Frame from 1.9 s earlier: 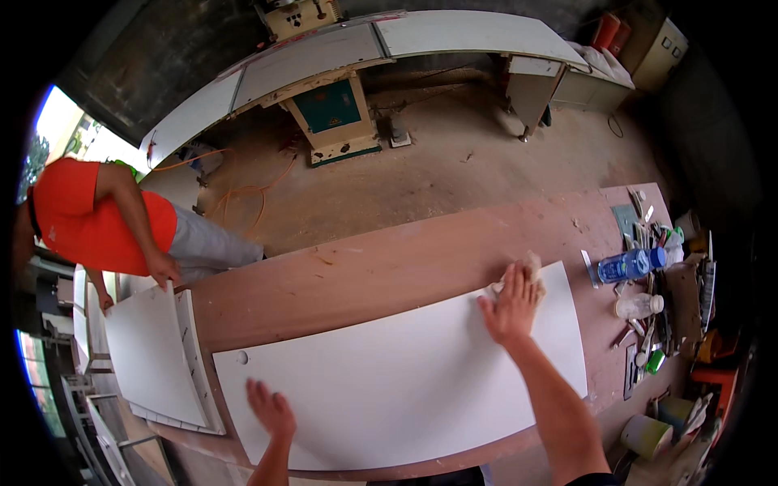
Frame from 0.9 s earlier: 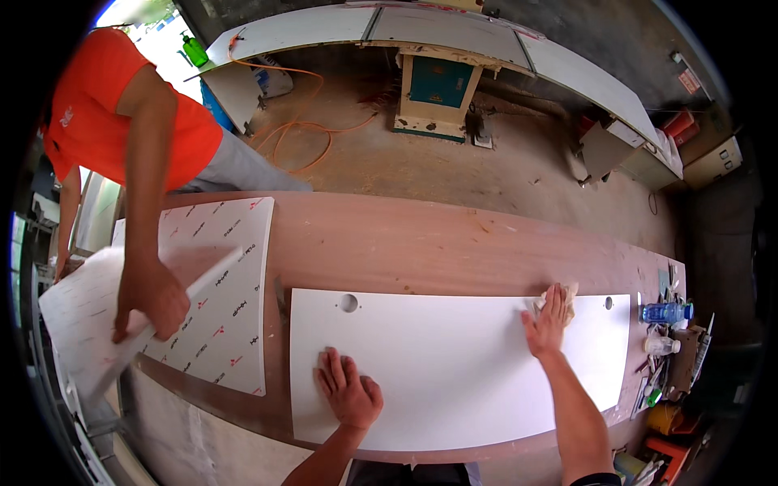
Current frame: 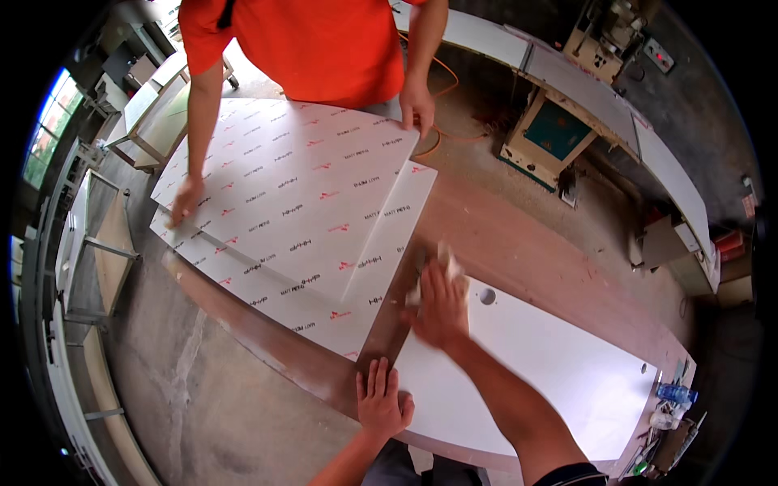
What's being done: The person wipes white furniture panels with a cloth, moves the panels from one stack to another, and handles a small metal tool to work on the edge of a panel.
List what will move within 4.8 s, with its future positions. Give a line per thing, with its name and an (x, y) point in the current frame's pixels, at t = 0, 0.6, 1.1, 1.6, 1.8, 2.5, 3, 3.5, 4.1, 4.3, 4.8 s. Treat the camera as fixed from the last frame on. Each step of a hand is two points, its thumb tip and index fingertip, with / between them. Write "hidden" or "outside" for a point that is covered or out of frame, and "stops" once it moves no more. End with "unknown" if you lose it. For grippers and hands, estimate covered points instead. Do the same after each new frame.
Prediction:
off-white wiping cloth: (438, 279) (483, 272) (411, 355) (378, 391) (443, 338) (411, 414) (474, 439) (591, 454) (579, 449) (609, 458) (584, 442)
left hand: (406, 397)/(391, 371) (407, 399)/(393, 374) (391, 403)/(379, 374) (340, 478)/(323, 455) (342, 480)/(326, 459) (331, 461)/(321, 440) (379, 448)/(389, 424) (493, 414)/(506, 388) (539, 346)/(543, 320) stops
right hand: (402, 326)/(424, 282) (437, 315)/(462, 276) (399, 383)/(402, 348) (375, 426)/(375, 382) (405, 376)/(424, 332) (377, 443)/(408, 403) (437, 458)/(484, 430) (570, 441)/(591, 444) (574, 443)/(593, 441) (597, 442)/(610, 449) (578, 435)/(595, 436)

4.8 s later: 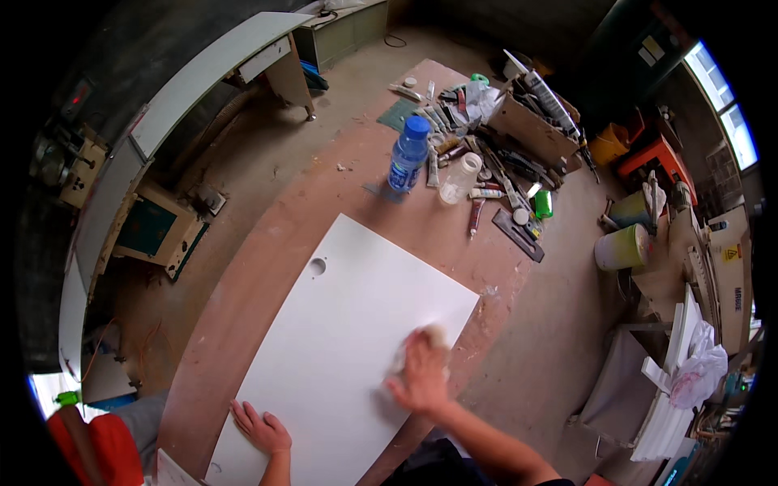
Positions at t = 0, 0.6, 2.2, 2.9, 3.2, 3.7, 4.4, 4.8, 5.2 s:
off-white wiping cloth: (423, 347) (408, 368) (408, 368) (408, 368) (408, 368) (408, 368) (463, 331) (482, 300) (483, 298)
right hand: (392, 376)/(417, 335) (474, 307)/(472, 309) (481, 298)/(481, 301) (480, 302)/(479, 303) (480, 304)/(478, 305) (482, 298)/(481, 299) (447, 353)/(449, 348) (473, 294)/(479, 301) (475, 310)/(475, 305)

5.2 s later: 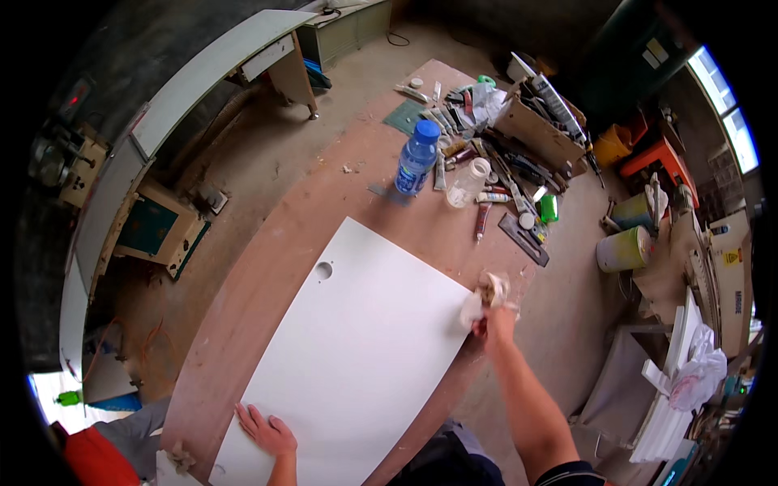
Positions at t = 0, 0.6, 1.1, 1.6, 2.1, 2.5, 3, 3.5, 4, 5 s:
long white panel with printed film on one side: (331, 394) (331, 394) (362, 396) (345, 436) (275, 433) (303, 437) (313, 420) (326, 420) (326, 425) (310, 388)
off-white wiping cloth: (486, 301) (532, 351) (450, 426) (429, 457) (460, 409) (439, 397) (298, 353) (259, 420) (250, 373) (246, 377)
left hand: (270, 419)/(249, 408) (271, 407)/(247, 396) (318, 431)/(289, 423) outside outside (257, 479)/(264, 482) outside outside outside (286, 449)/(266, 455)
right hand: (478, 313)/(479, 308) (533, 363)/(533, 357) (447, 428)/(438, 419) (410, 459)/(401, 454) (455, 409)/(447, 402) (426, 400)/(415, 391) (297, 370)/(269, 356) (266, 445)/(236, 439) (246, 402)/(220, 389) (237, 395)/(214, 371)

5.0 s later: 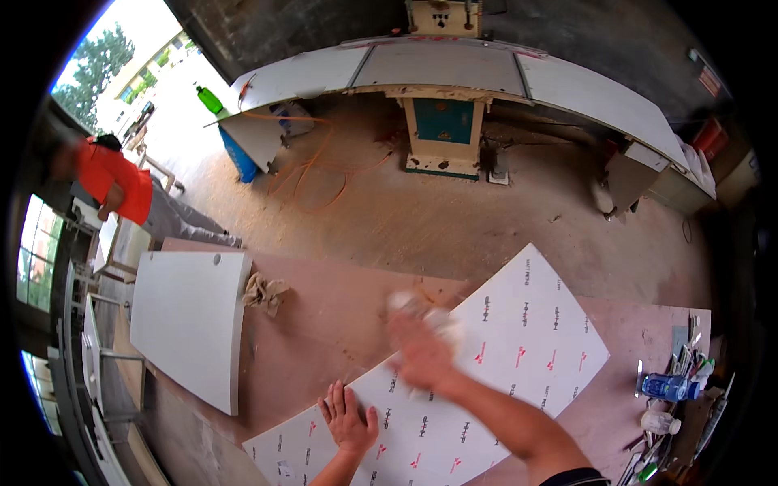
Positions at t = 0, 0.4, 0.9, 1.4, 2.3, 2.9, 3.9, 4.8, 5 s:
off-white wiping cloth: (428, 334) (578, 301) (546, 260) (523, 324) (455, 444) (274, 421) (490, 448) (348, 414) (499, 332)
left hand: (374, 409)/(349, 389) (370, 409)/(349, 387) (387, 407)/(365, 386) (394, 400)/(375, 380) (337, 482)/(316, 469) outside outside (360, 469)/(354, 458) (367, 471)/(361, 458)
right hand: (411, 341)/(419, 301) (565, 298)/(585, 273) (547, 261)/(559, 235) (490, 447)/(514, 418) (456, 462)/(471, 437) (271, 430)/(259, 404) (476, 458)/(491, 437) (363, 410)/(358, 380) (465, 339)/(477, 309)

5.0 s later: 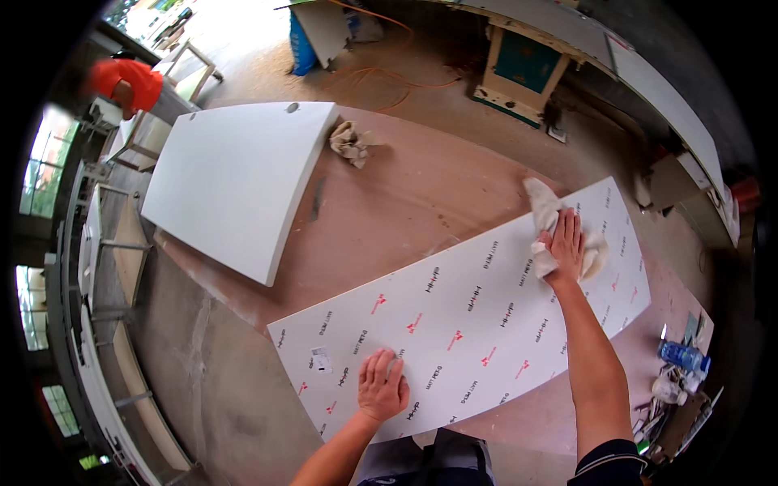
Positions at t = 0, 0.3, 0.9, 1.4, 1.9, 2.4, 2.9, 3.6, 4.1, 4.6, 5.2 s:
off-white wiping cloth: (559, 241) (338, 306) (471, 247) (619, 328) (607, 341) (608, 346) (609, 348) (606, 349) (585, 339) (559, 276) (550, 227)
left hand: (401, 378)/(400, 361) (406, 386)/(406, 366) (412, 382)/(411, 362) (407, 379)/(406, 365) (471, 307)/(469, 308) (466, 303)/(465, 308) (467, 308)/(469, 312) (461, 311)/(471, 304) (463, 331)/(455, 301) (453, 336)/(446, 310) (448, 336)/(443, 311)
right hand: (527, 242)/(542, 215) (330, 325)/(318, 292) (438, 272)/(437, 238) (604, 326)/(624, 313) (603, 333)/(622, 320) (605, 334)/(623, 322) (606, 334)/(624, 322) (605, 334)/(623, 322) (556, 329)/(578, 302) (548, 272)/(553, 228) (589, 219)/(605, 198)

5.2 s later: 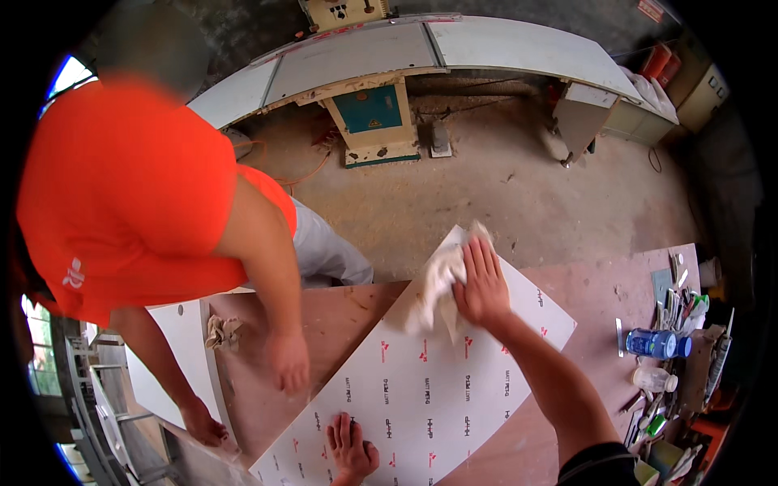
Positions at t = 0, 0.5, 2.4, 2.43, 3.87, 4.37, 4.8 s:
long white panel with printed film on one side: (411, 386) (411, 386) (411, 386) (411, 386) (411, 386) (411, 386) (351, 406)
off-white wiping cloth: (447, 282) (444, 266) (478, 381) (474, 385) (549, 419) stops
left hand: (368, 444)/(356, 426) (369, 443)/(357, 425) (376, 432)/(364, 412) (379, 433)/(366, 414) (329, 483)/(331, 482) outside/(333, 483) outside
right hand: (457, 283)/(468, 245) (464, 264)/(479, 229) (473, 411)/(491, 381) (467, 416)/(485, 387) outside (520, 471)/(522, 461) (511, 464)/(509, 455)

